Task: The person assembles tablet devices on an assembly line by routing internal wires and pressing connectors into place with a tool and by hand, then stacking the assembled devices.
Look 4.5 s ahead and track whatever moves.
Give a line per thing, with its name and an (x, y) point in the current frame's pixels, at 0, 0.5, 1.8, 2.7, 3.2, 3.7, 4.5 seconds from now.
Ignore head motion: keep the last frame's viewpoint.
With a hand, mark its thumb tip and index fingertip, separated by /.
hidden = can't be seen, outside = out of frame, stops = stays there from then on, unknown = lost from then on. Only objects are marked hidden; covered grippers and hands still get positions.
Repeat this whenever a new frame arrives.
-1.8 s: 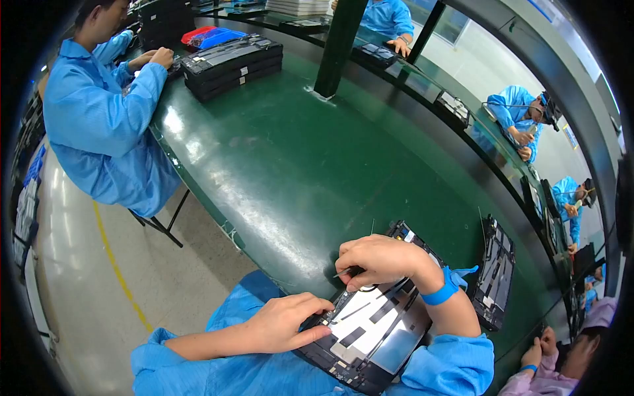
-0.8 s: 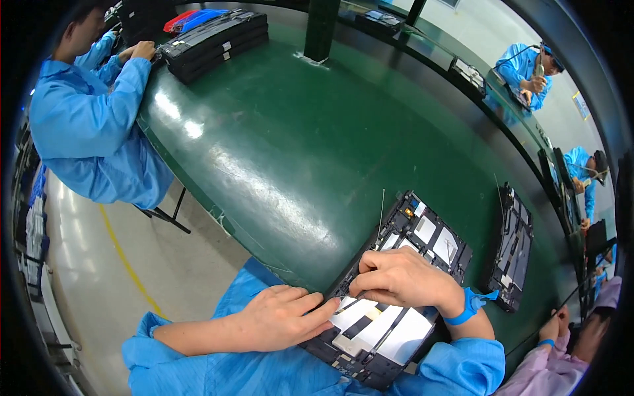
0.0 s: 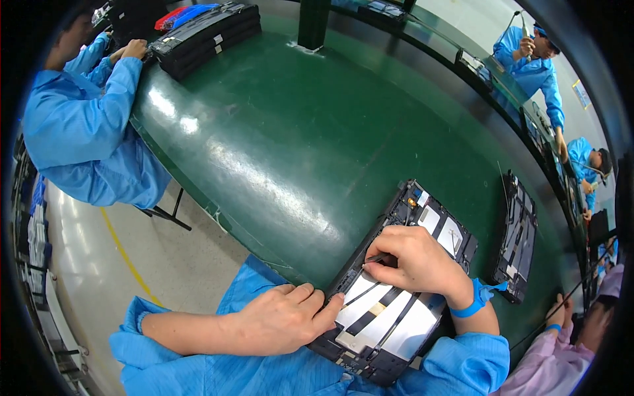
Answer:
open tablet chassis with silver panels: (395, 285) (396, 283) (403, 274) (401, 270) (400, 273) (393, 280) (390, 276)
thin black tweezers: (376, 258) (374, 237) (415, 220) (400, 199) (428, 202) hidden hidden
left hand: (326, 325)/(337, 298) (342, 325)/(351, 280) (341, 323)/(353, 275) (381, 228)/(373, 207) (384, 226)/(376, 206) stops
right hand: (369, 268)/(373, 259) (367, 262)/(378, 254) (400, 230)/(406, 225) (395, 220)/(401, 217) (422, 214)/(433, 201) (386, 259)/(394, 254) (387, 258)/(398, 255)

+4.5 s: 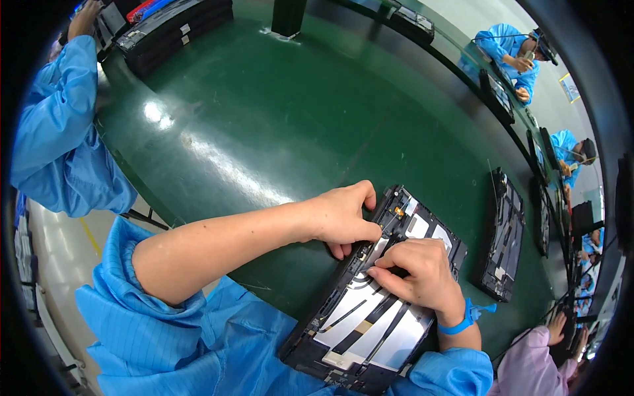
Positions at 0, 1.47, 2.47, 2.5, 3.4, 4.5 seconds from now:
open tablet chassis with silver panels: (378, 290) (397, 295) (431, 300) (427, 299) (214, 68) (303, 55)
thin black tweezers: hidden (404, 210) (461, 213) (460, 213) hidden hidden
left hand: (376, 237)/(366, 210) (374, 232)/(362, 209) (350, 274)/(359, 220) (346, 283)/(348, 213) (172, 127)/(161, 82) (553, 285)/(546, 249)
right hand: (375, 272)/(387, 269) (390, 230)/(399, 226) (431, 226)/(447, 209) (444, 228)/(463, 214) (245, 95)/(263, 112) (563, 262)/(554, 267)

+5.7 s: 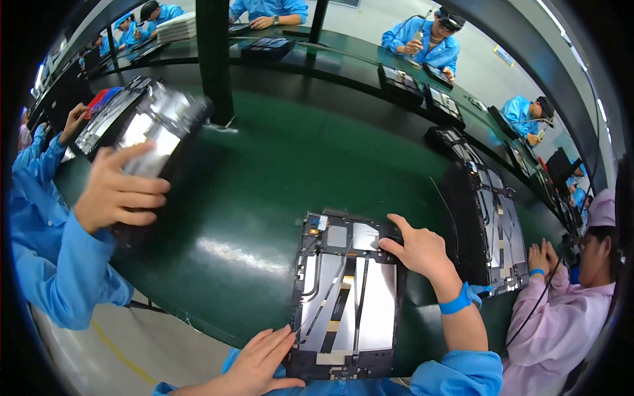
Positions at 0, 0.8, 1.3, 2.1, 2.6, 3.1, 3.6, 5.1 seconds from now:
open tablet chassis with silver panels: (349, 293) (354, 320) (351, 319) (346, 312) (339, 308) (331, 306) (329, 301) (332, 299)
thin black tweezers: hidden hidden (331, 335) hidden hidden hidden hidden (340, 276)
left hand: (302, 387)/(289, 338) (295, 393)/(292, 359) outside/(319, 378) (333, 371)/(343, 342) (312, 278)/(311, 268) (310, 283)/(305, 269) (301, 283)/(298, 268) (306, 280)/(300, 263)
right hand: (384, 242)/(396, 219) (393, 267)/(405, 247) (342, 335)/(342, 327) (364, 254)/(359, 246) (350, 270)/(357, 261) (341, 265)/(344, 259) (334, 264)/(338, 257) (339, 286)/(347, 285)

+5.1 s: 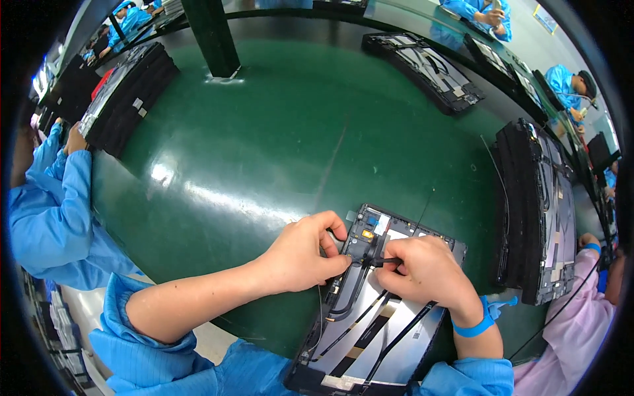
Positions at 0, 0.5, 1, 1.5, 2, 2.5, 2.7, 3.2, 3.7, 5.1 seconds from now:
open tablet chassis with silver panels: (380, 303) (391, 303) (396, 301) (389, 308) (386, 305) (384, 303) (391, 307) (400, 303) (413, 299) (408, 298)
thin black tweezers: (386, 260) (378, 267) (380, 265) (446, 256) (436, 244) (433, 246) (431, 249) (465, 258) (476, 267) (470, 243)
left hand: (347, 265)/(339, 242) (353, 254)/(395, 201) (360, 256)/(403, 198) (380, 235)/(415, 203) (415, 309)/(375, 273) (400, 293)/(367, 261) (428, 299)/(408, 242) (429, 312)/(429, 269) (439, 312)/(449, 277) (442, 304)/(452, 261)
right hand: (385, 274)/(394, 271) (386, 276)/(390, 273) (388, 275)/(394, 274) (434, 265)/(443, 262) (431, 252)/(438, 253) (428, 261)/(434, 258) (428, 262)/(433, 260) (452, 273)/(458, 272) (460, 278)/(466, 277) (459, 264)/(465, 258)

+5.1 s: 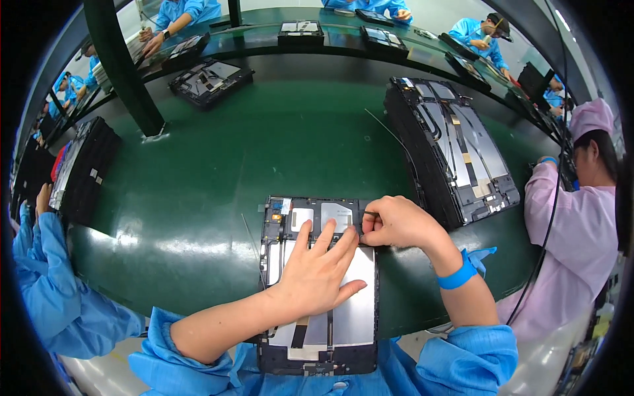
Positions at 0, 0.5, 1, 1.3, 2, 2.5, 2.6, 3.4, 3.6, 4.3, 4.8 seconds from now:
open tablet chassis with silver panels: (319, 284) (319, 285) (319, 284) (316, 283) (321, 280) (321, 276) (320, 277) (319, 278) (319, 280) (318, 280) (307, 288)
thin black tweezers: (372, 215) (369, 211) (366, 208) (340, 212) (389, 252) (389, 250) (381, 247) (387, 244) (386, 246) hidden hidden
left hand: (360, 283)/(352, 237) (363, 287)/(357, 242) (362, 292)/(357, 245) (361, 295)/(353, 247) (366, 301)/(355, 246) stops
right hand: (368, 239)/(375, 231) (379, 240)/(387, 237) (356, 219)/(369, 212) (334, 226)/(346, 213) (379, 254)/(387, 250) (374, 255)/(386, 252) (372, 251)/(385, 249) (377, 247)/(387, 244) (378, 246)/(389, 246) (376, 244)/(380, 240) (340, 276)/(345, 255)

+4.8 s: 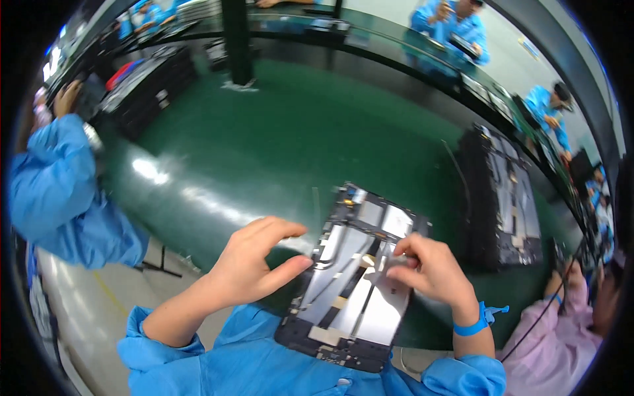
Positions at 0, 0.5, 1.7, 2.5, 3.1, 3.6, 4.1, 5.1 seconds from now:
open tablet chassis with silver panels: (355, 275) (344, 284) (346, 281) (344, 280) (344, 276) (344, 269) (347, 271) (339, 274)
thin black tweezers: hidden hidden (324, 253) (325, 243) (332, 241) (342, 203) (335, 203) hidden
left hand: (309, 266)/(306, 235) (295, 325)/(289, 300) (298, 334)/(299, 305) (309, 323)/(304, 277) (305, 324)/(303, 278) (303, 323)/(299, 279) (316, 232)/(310, 221) (323, 228)/(314, 217)
right hand: (389, 272)/(399, 255) (317, 285)/(314, 275) (317, 271)/(323, 261) (316, 266)/(326, 257) (322, 257)/(331, 247) (331, 219)/(338, 216) (325, 221)/(335, 216) (341, 255)/(338, 246)

